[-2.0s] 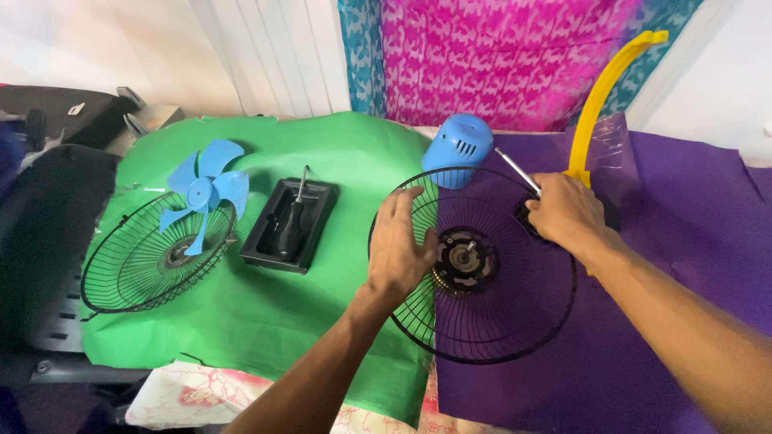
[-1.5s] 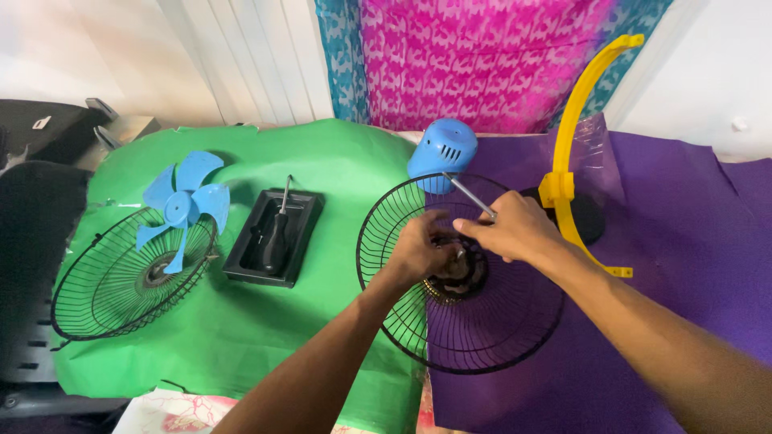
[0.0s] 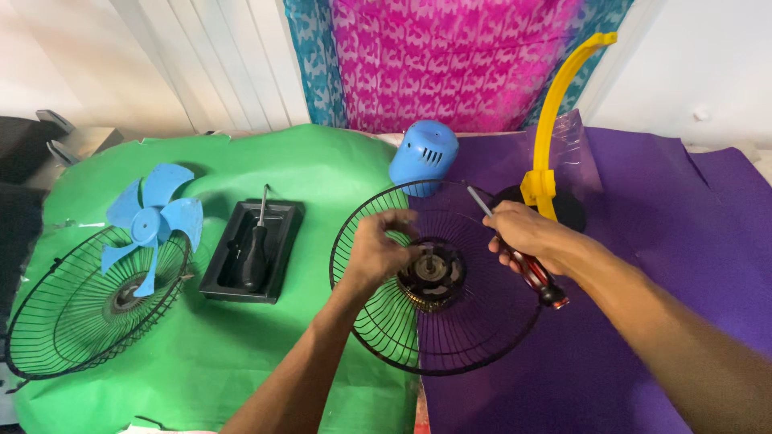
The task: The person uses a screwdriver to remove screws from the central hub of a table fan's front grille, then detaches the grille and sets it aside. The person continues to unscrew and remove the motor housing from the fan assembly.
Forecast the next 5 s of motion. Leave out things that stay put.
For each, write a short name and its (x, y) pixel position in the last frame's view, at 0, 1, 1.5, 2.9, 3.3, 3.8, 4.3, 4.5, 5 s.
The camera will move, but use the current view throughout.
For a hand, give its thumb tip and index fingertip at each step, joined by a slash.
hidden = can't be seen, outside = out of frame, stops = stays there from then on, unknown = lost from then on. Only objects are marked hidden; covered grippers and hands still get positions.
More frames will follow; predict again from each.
red and black screwdriver: (521, 257) (459, 202) (419, 177) (410, 186) (420, 182) (406, 185) (408, 183) (416, 178) (414, 179)
left hand: (418, 252)/(414, 218) (421, 238)/(426, 228) (425, 227)/(428, 223) (419, 236)/(419, 234) (416, 235)/(411, 233) (415, 231)/(409, 234) (424, 232)/(416, 233) stops
right hand: (488, 219)/(492, 231) (462, 216)/(458, 193) (413, 175)/(410, 144) (402, 204)/(406, 186) (396, 211)/(421, 200) (398, 215)/(393, 187) (401, 215)/(405, 198) (408, 208)/(404, 190) (405, 215)/(409, 202)

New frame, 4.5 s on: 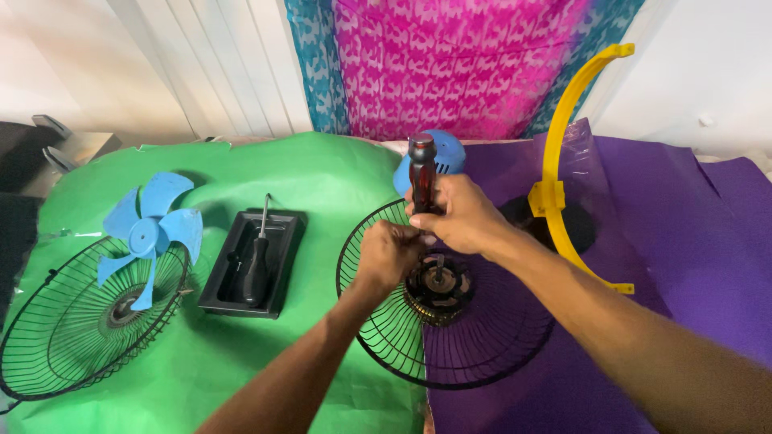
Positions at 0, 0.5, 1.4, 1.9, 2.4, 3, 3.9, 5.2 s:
red and black screwdriver: (423, 190) (421, 191) (432, 193) (445, 201) (440, 201) (424, 198) stops
left hand: (429, 242)/(424, 240) (432, 241)/(423, 246) (431, 240)/(431, 247) (438, 243)/(431, 234) (430, 246)/(434, 246) (425, 242)/(424, 253) (419, 239)/(417, 254) (425, 245)/(432, 246)
right hand: (416, 221)/(411, 202) (412, 228)/(416, 214) (419, 220)/(421, 195) (416, 218)/(425, 210) (429, 231)/(423, 224) (407, 211)/(416, 195) (409, 216)/(416, 205) (422, 230)/(399, 213)

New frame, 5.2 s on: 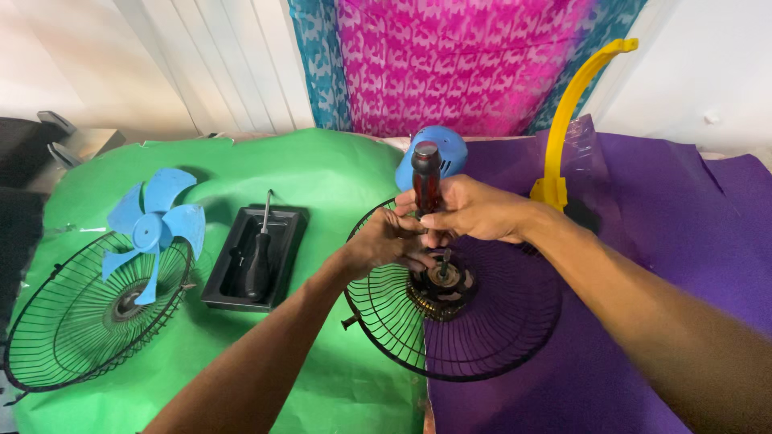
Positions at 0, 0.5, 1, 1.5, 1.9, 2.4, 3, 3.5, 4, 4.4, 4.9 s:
red and black screwdriver: (427, 195) (432, 191) (430, 194) (438, 199) (437, 189) (440, 188) (430, 198) (471, 176) (515, 233) (492, 258) (502, 254)
left hand: (428, 241)/(435, 242) (425, 243)/(426, 254) (424, 235)/(433, 239) (423, 247)/(419, 262) (435, 235)/(439, 238) (429, 239)/(437, 236) (428, 238)/(432, 257) (422, 266)/(422, 253) (412, 262)/(420, 259) (412, 271)/(424, 246) (437, 262)/(428, 249)
right hand: (425, 226)/(402, 209) (412, 211)/(417, 202) (422, 221)/(403, 212) (414, 214)/(416, 210) (419, 210)/(419, 196) (428, 218)/(420, 209) (410, 226)/(406, 216) (448, 193)/(442, 185) (481, 225)/(479, 220) (464, 248)/(461, 234) (472, 242)/(470, 229)

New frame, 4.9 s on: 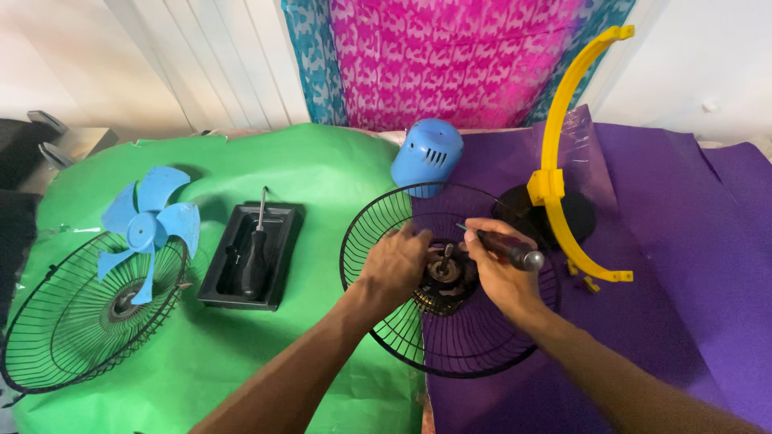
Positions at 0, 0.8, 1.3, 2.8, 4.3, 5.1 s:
red and black screwdriver: (498, 246) (476, 246) (477, 248) (535, 226) (529, 261) (430, 256)
left hand: (433, 255)/(425, 242) (417, 262)/(413, 239) (417, 258)/(418, 241) (419, 249)/(397, 262) (421, 220)/(421, 220) (378, 207)/(413, 216)
right hand: (468, 235)/(465, 222) (440, 239)/(440, 236) (441, 240)/(441, 236) (499, 207)/(494, 203) (481, 244)/(480, 233) (390, 266)/(385, 226)

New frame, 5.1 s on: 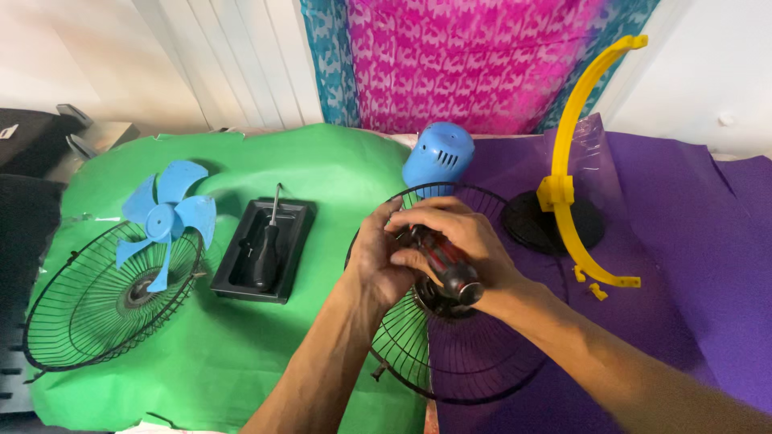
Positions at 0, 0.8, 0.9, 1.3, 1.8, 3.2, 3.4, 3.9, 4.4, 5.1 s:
red and black screwdriver: (439, 257) (361, 271) (352, 277) (310, 281) hidden (239, 271) (245, 273) (313, 270) (387, 237) (530, 210)
black-handled screwdriver: (269, 240) (269, 240) (269, 240) (269, 240) (254, 231) (248, 254) (250, 262) (258, 279) stops
small metal screw: hidden hidden hidden hidden (306, 246) (274, 234) hidden hidden hidden hidden
left hand: (389, 208)/(423, 218) (342, 231)/(360, 223) (327, 239)/(333, 238) (268, 239)/(285, 241) (278, 256)/(255, 250) (247, 234)/(250, 235) (247, 225)/(253, 229) (297, 237)/(309, 236) (353, 212)/(359, 213) (441, 261)/(443, 249)
right hand: (399, 265)/(396, 225) (355, 249)/(342, 239) (344, 248)/(336, 241) (292, 233)/(295, 230) (298, 235)/(304, 236) (284, 230)/(281, 223) (281, 231)/(275, 222) (306, 295)/(313, 291) (396, 252)/(399, 231) (526, 182)/(542, 172)

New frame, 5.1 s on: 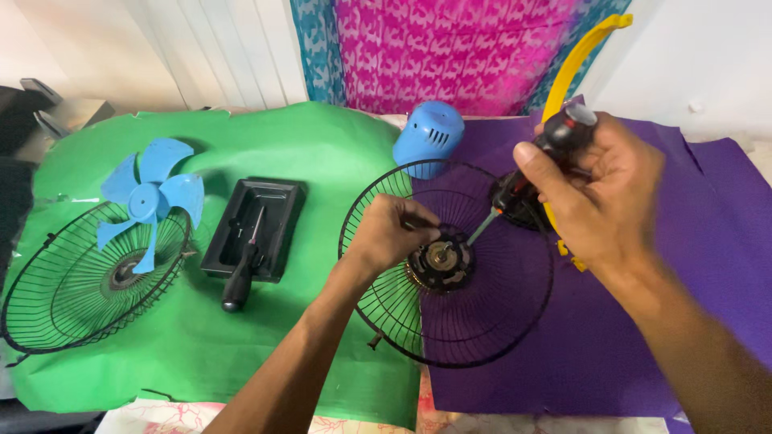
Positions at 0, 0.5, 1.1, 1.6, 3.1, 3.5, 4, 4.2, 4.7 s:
red and black screwdriver: (528, 178) (508, 212) (511, 213) (526, 213) (523, 210) (505, 232) (521, 219) (516, 228) (502, 227)
left hand: (434, 235)/(436, 223) (448, 252)/(457, 226) (476, 251)/(484, 236) (491, 260)/(494, 246) (494, 257)/(480, 257) (484, 268)/(476, 256) (487, 249)/(489, 247) (486, 265)/(476, 260) (479, 258)/(477, 250)
right hand: (525, 151)/(542, 140) (498, 200)/(517, 193) (498, 224)/(508, 197) (492, 225)/(515, 222) (488, 236)/(504, 217) (500, 268)/(483, 253) (475, 234)/(490, 215) (482, 258)/(488, 246) (469, 269)/(471, 242)

